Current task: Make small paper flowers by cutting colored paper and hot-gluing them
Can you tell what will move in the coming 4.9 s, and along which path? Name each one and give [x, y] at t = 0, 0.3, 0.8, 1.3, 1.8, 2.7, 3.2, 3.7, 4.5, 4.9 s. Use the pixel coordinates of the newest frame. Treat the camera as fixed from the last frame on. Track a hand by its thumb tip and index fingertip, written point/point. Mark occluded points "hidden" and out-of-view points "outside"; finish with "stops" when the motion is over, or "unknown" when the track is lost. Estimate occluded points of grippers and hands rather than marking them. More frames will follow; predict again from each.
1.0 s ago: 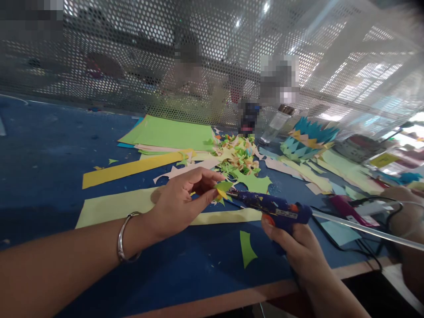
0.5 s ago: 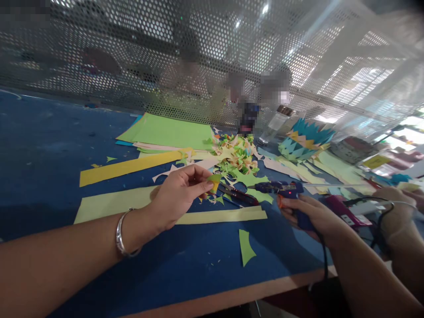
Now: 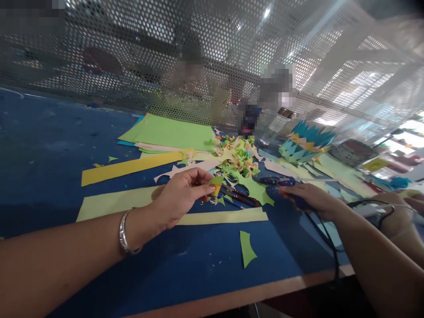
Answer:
blue hot glue gun: [285, 185] [280, 186] [284, 195] stops
left hand: [218, 187]/[212, 183] [219, 190]/[214, 186] [224, 192]/[217, 189] [223, 193]/[221, 187] [221, 192]/[218, 193] [220, 190]/[217, 186] [227, 191]/[221, 184] [224, 190]/[220, 183] [226, 194]/[224, 181] [223, 196]/[226, 179]
right hand: [280, 185]/[286, 198] [281, 188]/[294, 197] [225, 190]/[225, 192] [228, 188]/[228, 191] [225, 192]/[228, 196] [223, 196]/[226, 197] [222, 198]/[225, 197] [223, 196]/[225, 198] [227, 195]/[228, 198] [229, 193]/[229, 198]

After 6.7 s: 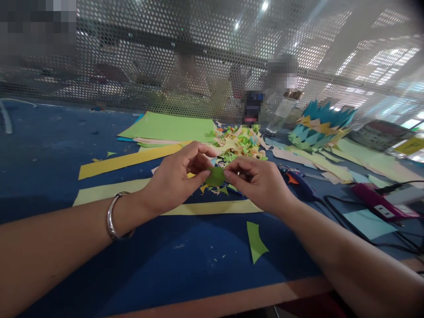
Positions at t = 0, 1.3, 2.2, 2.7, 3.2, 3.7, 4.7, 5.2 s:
blue hot glue gun: [295, 180] [321, 167] [293, 174] [270, 190] [267, 192] [269, 193] [297, 174] [305, 172]
small green and yellow paper flower: [216, 177] [211, 175] [213, 178] [212, 185] [213, 187] [214, 188] [214, 187] [216, 180]
left hand: [212, 173]/[215, 158] [208, 170]/[206, 161] [208, 173]/[208, 164] [210, 180]/[210, 172] [210, 181]/[213, 175] [210, 181]/[212, 177] [213, 182]/[212, 180] [210, 178]/[210, 175]
right hand: [227, 175]/[229, 180] [324, 173]/[324, 185] [281, 183]/[286, 202] [249, 204]/[247, 203] [248, 206]/[241, 192] [246, 209]/[242, 195] [279, 185]/[300, 207] [293, 177]/[298, 185]

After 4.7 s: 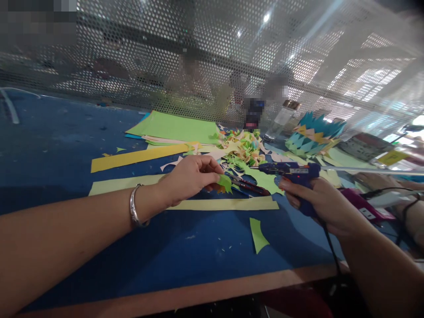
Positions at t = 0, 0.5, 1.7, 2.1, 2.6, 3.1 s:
small green and yellow paper flower: [225, 183] [227, 177] [225, 170] [226, 167] [229, 169] [218, 184]
left hand: [223, 178]/[223, 177] [220, 175]/[221, 172] [226, 170]/[222, 171] [224, 167]/[218, 173] [218, 160]/[216, 161] unknown
right hand: [281, 184]/[298, 204] [291, 179]/[295, 186] [229, 173]/[232, 179] [231, 168]/[236, 182] [232, 174]/[237, 182] [227, 183]/[231, 191]

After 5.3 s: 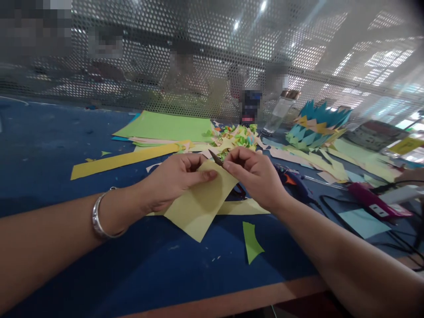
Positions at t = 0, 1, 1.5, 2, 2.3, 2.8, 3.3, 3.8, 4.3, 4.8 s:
wide pale yellow paper sheet: [201, 201] [184, 192] [184, 195] [183, 195] [183, 199] [182, 201] [182, 200] [183, 208] [180, 212] [180, 215]
dark-handled scissors: [224, 165] [235, 163] [231, 167] [228, 167] [226, 166] [226, 169] [225, 169] [225, 170] [225, 172] [224, 174]
left hand: [221, 174]/[216, 176] [212, 166]/[208, 163] [214, 167]/[208, 169] [211, 168]/[208, 170] [211, 169]/[209, 173] [212, 171]/[210, 174] [212, 169]/[209, 175] [213, 171]/[209, 180] [215, 176]/[212, 183] [216, 178]/[213, 186]
right hand: [226, 164]/[228, 169] [228, 156]/[231, 170] [230, 156]/[232, 182] [222, 168]/[224, 180] [220, 171]/[229, 184] [220, 174]/[228, 184] [220, 175]/[226, 185] [220, 177]/[230, 188] stops

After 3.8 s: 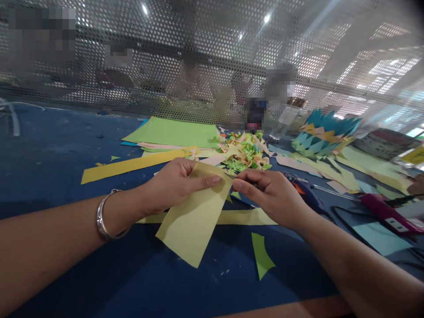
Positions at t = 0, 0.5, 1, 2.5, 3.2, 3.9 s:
wide pale yellow paper sheet: [194, 216] [192, 221] [191, 225] [192, 239] [193, 238] [193, 242]
dark-handled scissors: [236, 178] [235, 180] [235, 182] [232, 187] stops
left hand: [224, 180]/[219, 188] [227, 184]/[223, 191] [227, 187]/[223, 194] [231, 200]/[224, 207] [231, 197]/[222, 202] [230, 192]/[224, 207]
right hand: [231, 185]/[240, 197] [232, 184]/[239, 197] [231, 185]/[238, 199] [227, 193]/[241, 204] stops

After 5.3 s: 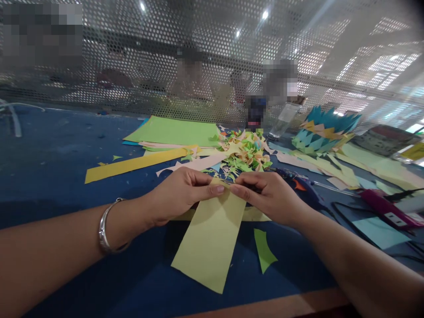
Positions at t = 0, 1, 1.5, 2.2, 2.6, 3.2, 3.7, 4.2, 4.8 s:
wide pale yellow paper sheet: [212, 237] [212, 245] [208, 250] [203, 252] [202, 251] [197, 249] [147, 232] [141, 238] [141, 238]
dark-handled scissors: [233, 184] [234, 187] [234, 189] [236, 191] [237, 192] [238, 194] [245, 188] [239, 196] [238, 204]
left hand: [229, 189]/[226, 200] [233, 196]/[225, 210] [233, 206]/[220, 215] [235, 207]/[219, 215] [230, 210]/[211, 215] [229, 208]/[214, 216] [185, 190]/[178, 193] [216, 191]/[226, 189] [206, 174]/[214, 178]
right hand: [229, 190]/[241, 200] [229, 195]/[240, 203] [228, 195]/[238, 204] [228, 196]/[238, 206] [227, 196]/[237, 206] [226, 197]/[236, 208] [229, 190]/[240, 202] [225, 201]/[238, 207] [226, 211]/[237, 209]

